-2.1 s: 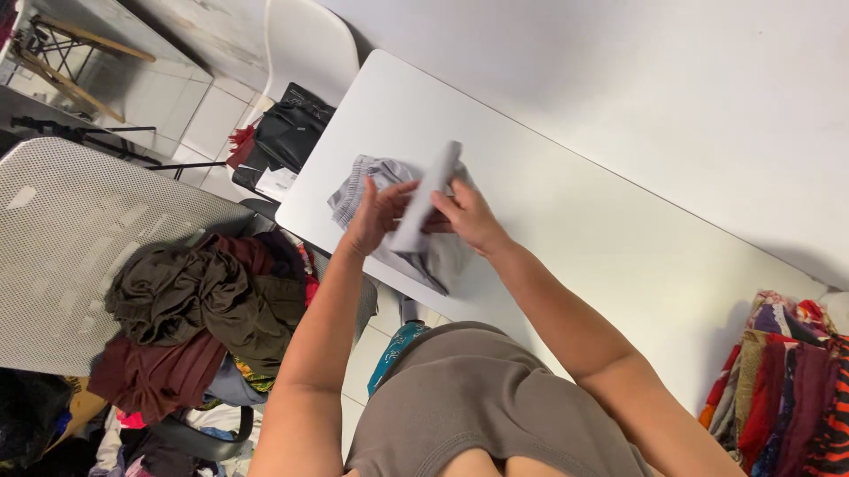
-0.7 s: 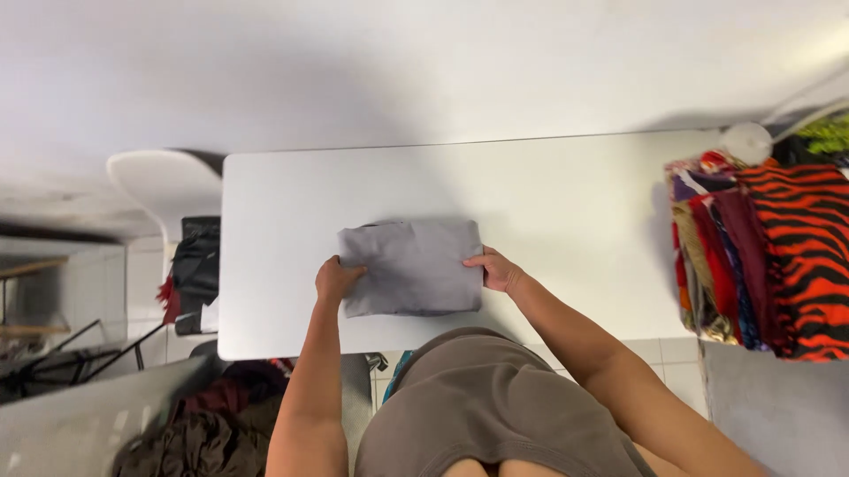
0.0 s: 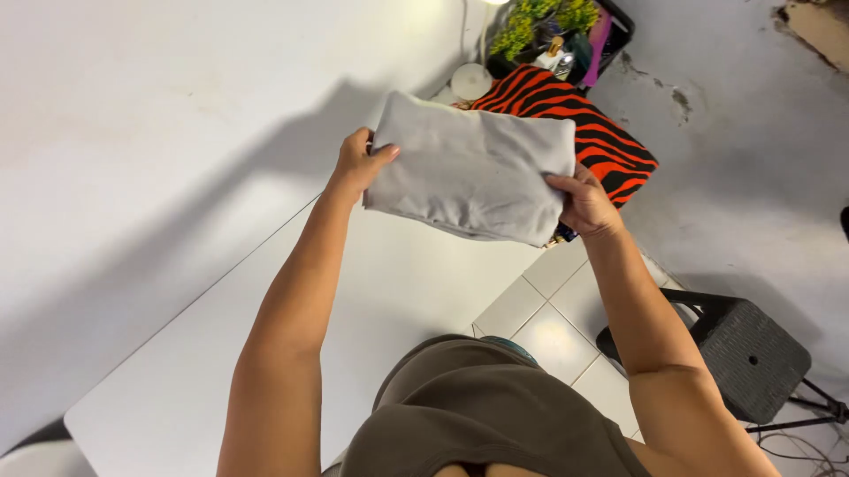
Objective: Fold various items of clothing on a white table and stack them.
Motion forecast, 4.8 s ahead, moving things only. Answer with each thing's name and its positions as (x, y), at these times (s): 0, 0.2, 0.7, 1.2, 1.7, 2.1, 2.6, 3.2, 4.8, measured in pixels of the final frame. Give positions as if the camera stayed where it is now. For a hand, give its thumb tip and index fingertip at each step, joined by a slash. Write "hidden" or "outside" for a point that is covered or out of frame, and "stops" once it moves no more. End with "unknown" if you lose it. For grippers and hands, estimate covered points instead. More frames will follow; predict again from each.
folded light grey pants: (471, 170) (558, 137) (607, 140) (605, 125) (612, 131) stops
left hand: (397, 151)/(386, 148) (487, 97)/(476, 89) (562, 76)/(561, 66) (611, 122)/(609, 81) (599, 134)/(590, 88) (555, 118)/(541, 76) (367, 164)/(312, 134) (191, 393)/(112, 431) outside
right hand: (548, 180)/(539, 162) (634, 166)/(631, 145) (659, 176)/(672, 158) (591, 151)/(623, 113) (575, 170)/(612, 122) (573, 165)/(614, 114) (447, 135)/(462, 64) (227, 343)/(164, 290) outside

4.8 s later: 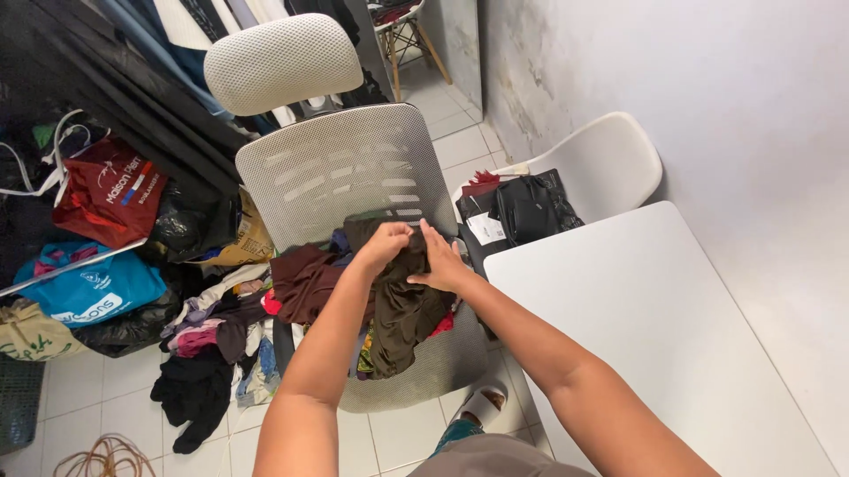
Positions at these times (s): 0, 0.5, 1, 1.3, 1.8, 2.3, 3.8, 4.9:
dark brown trousers: (401, 298) (522, 142) (656, 178) (718, 335) (724, 389) (721, 376) (701, 294) (730, 306)
left hand: (408, 240)/(411, 239) outside unknown
right hand: (409, 279)/(420, 223) (444, 267)/(454, 227) (761, 339)/(744, 291) outside outside outside outside outside

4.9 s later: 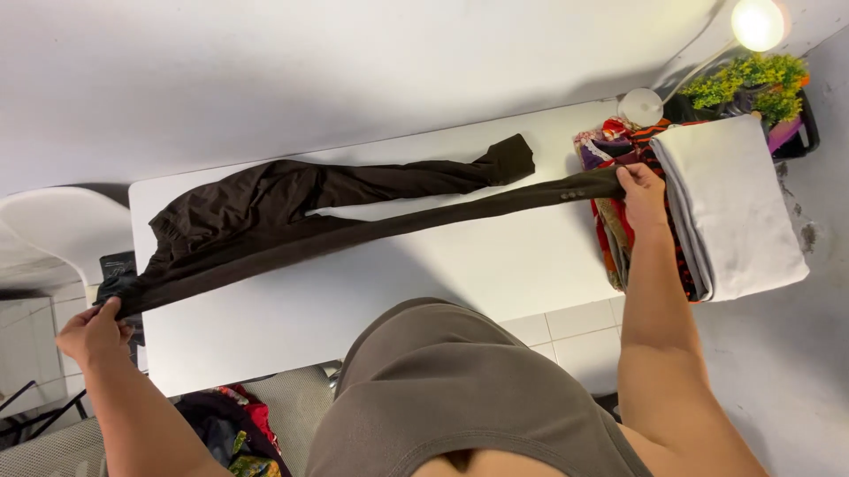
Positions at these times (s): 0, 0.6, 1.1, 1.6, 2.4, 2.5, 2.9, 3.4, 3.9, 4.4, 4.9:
dark brown trousers: (338, 212) (341, 244) (345, 243) (349, 243) (357, 237) (360, 235) (366, 236) (375, 264) (378, 260) (402, 253) (386, 255)
left hand: (119, 294)/(114, 302) (177, 341)/(164, 351) (202, 316)/(178, 312) (187, 295)/(170, 290) (178, 216)/(155, 227) (176, 217)/(168, 224) (119, 244)/(109, 235) (187, 338)/(174, 332) (185, 332)/(198, 339) (180, 308)/(184, 308) (193, 313)/(200, 319)
right hand: (615, 172)/(616, 172) (584, 231)/(593, 224) (520, 236)/(531, 224) (533, 189)/(546, 181) (555, 80)/(552, 80) (567, 75)/(563, 75) (616, 82)/(612, 84) (585, 202)/(594, 195) (581, 258)/(600, 244) (632, 167)/(634, 165) (586, 242)/(603, 234)

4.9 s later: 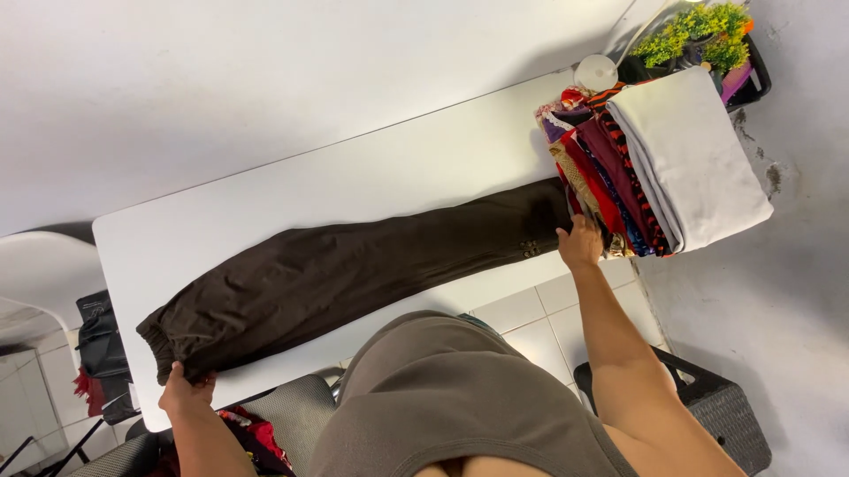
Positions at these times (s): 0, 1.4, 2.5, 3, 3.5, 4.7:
dark brown trousers: (361, 272) (357, 274) (357, 273) (368, 271) (356, 272) (342, 269)
left hand: (173, 362)/(183, 366) (179, 364)/(173, 374) (196, 378)/(182, 387) (202, 364)/(184, 367) (221, 357)/(199, 368) (206, 367)/(177, 356)
right hand: (556, 229)/(571, 218) (565, 182)/(574, 174) (562, 213)/(590, 201) (406, 216)/(409, 209) (313, 245)/(312, 232) (287, 237)/(274, 221)

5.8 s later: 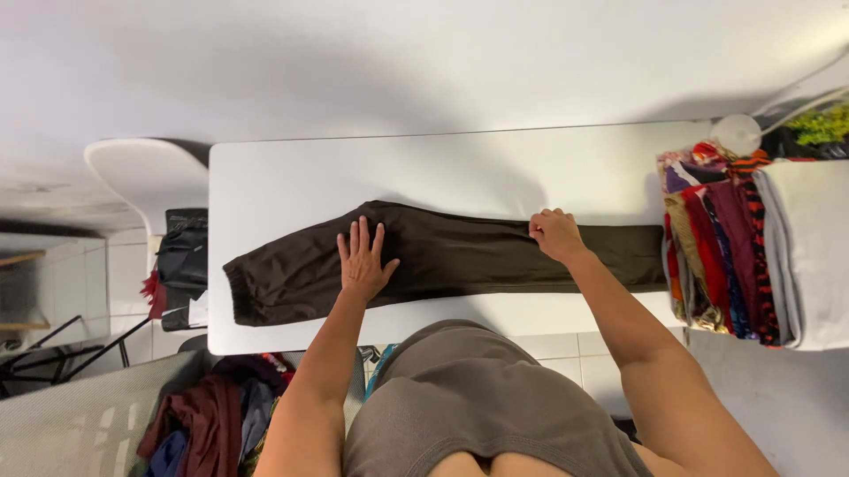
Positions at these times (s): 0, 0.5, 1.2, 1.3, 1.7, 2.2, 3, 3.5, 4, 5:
dark brown trousers: (431, 254) (444, 250) (432, 257) (431, 257) (430, 260) (389, 268) (371, 266) (372, 265) (374, 269) (455, 267)
left hand: (393, 260)/(376, 224) (407, 257)/(379, 217) (453, 255)/(426, 217) (474, 273)/(460, 230) (512, 283)/(508, 245) (419, 231)/(441, 234) (403, 276)/(391, 254) (401, 268)/(389, 249) (407, 249)/(392, 237) (426, 270)/(417, 260)
right hand: (530, 233)/(533, 231) (550, 235)/(557, 223) (616, 288)/(651, 300) (615, 289)/(651, 296) (640, 261)/(650, 252) (489, 298)/(496, 257) (514, 285)/(505, 264) (529, 252)/(525, 252) (527, 243)/(519, 259) (590, 259)/(596, 259)

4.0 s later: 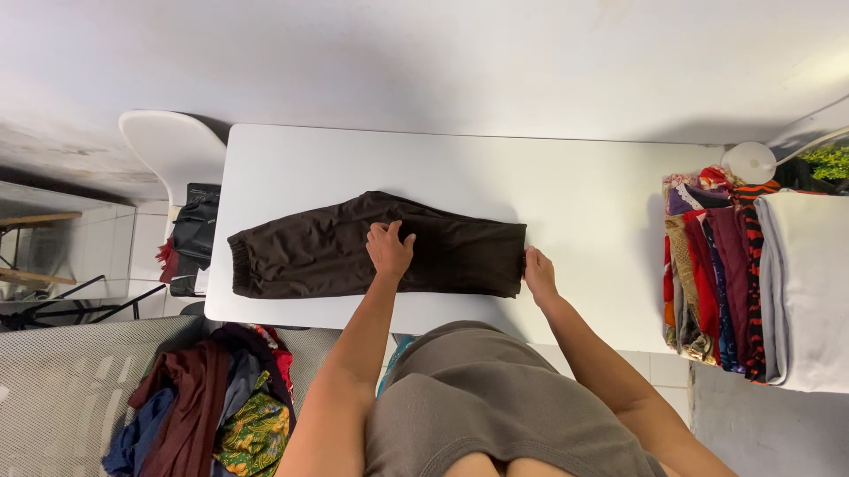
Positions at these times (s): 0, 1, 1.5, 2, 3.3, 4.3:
dark brown trousers: (377, 252) (457, 262) (467, 261) (465, 256) (466, 266) (451, 265)
left hand: (411, 236)/(398, 223) (428, 259)/(420, 248) (446, 226)/(442, 196) (453, 218)/(457, 212) (462, 263)/(473, 242) (485, 265)/(479, 240)
right hand: (531, 245)/(522, 261) (593, 268)/(599, 269) (496, 224)/(497, 205) (487, 227)/(481, 215) (489, 257)/(506, 235) (576, 275)/(574, 266)

